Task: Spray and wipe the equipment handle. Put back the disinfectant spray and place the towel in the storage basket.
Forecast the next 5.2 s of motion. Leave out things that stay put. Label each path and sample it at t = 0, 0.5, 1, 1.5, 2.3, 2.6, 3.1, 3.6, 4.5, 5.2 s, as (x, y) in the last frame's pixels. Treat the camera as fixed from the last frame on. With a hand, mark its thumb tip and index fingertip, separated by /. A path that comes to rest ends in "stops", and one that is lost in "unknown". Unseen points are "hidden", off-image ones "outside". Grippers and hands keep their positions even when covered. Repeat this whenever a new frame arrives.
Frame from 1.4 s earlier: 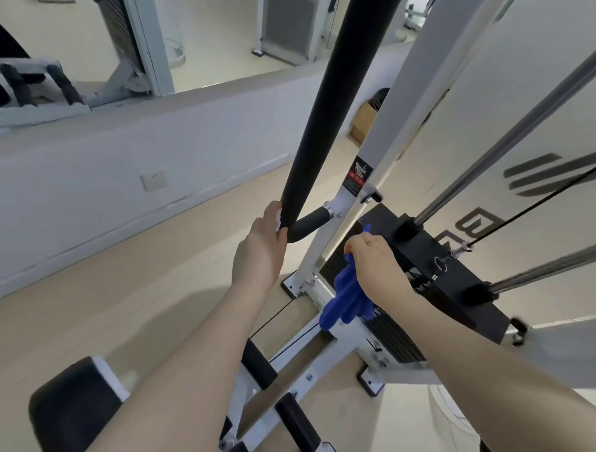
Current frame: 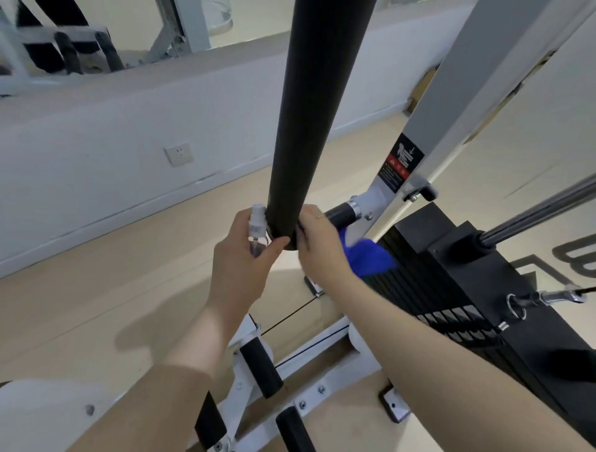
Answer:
blue towel: (367, 257) (299, 265) (273, 260) (279, 256) (283, 220) outside outside (346, 405) hidden outside
small clear spray bottle: (258, 240) (245, 239) (169, 287) (50, 294) (65, 285) hidden hidden hidden hidden hidden
left hand: (285, 235)/(269, 214) (283, 235)/(277, 209) (230, 240)/(229, 230) (166, 237)/(160, 229) (183, 239)/(183, 225) (212, 137)/(216, 113) (194, 157)/(201, 130) (77, 427)/(102, 385) unknown
right hand: (300, 223)/(290, 216) (306, 223)/(293, 210) (290, 238)/(299, 220) (262, 255)/(255, 242) (278, 230)/(275, 217) unknown

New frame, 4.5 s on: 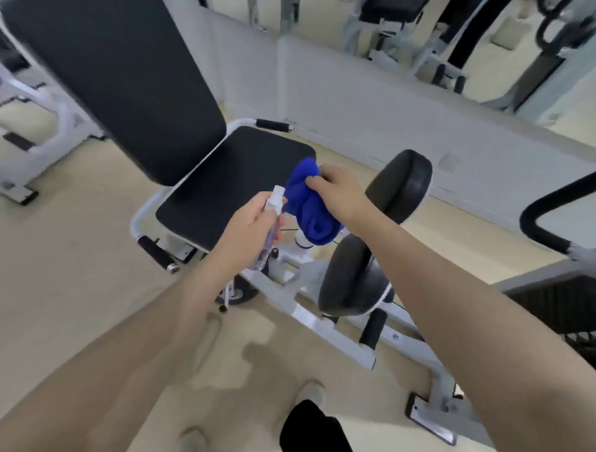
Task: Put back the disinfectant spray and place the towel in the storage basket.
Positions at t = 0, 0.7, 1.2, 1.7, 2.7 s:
blue towel: (309, 203) (160, 323) (187, 325) (193, 351) outside
small clear spray bottle: (270, 224) (113, 325) (153, 329) (113, 345) hidden
left hand: (270, 210)/(288, 204) (122, 324)/(123, 327) (157, 331)/(150, 323) (170, 325)/(180, 321) outside
right hand: (310, 180)/(315, 191) (164, 308)/(165, 313) (191, 313)/(191, 316) (202, 334)/(204, 339) outside

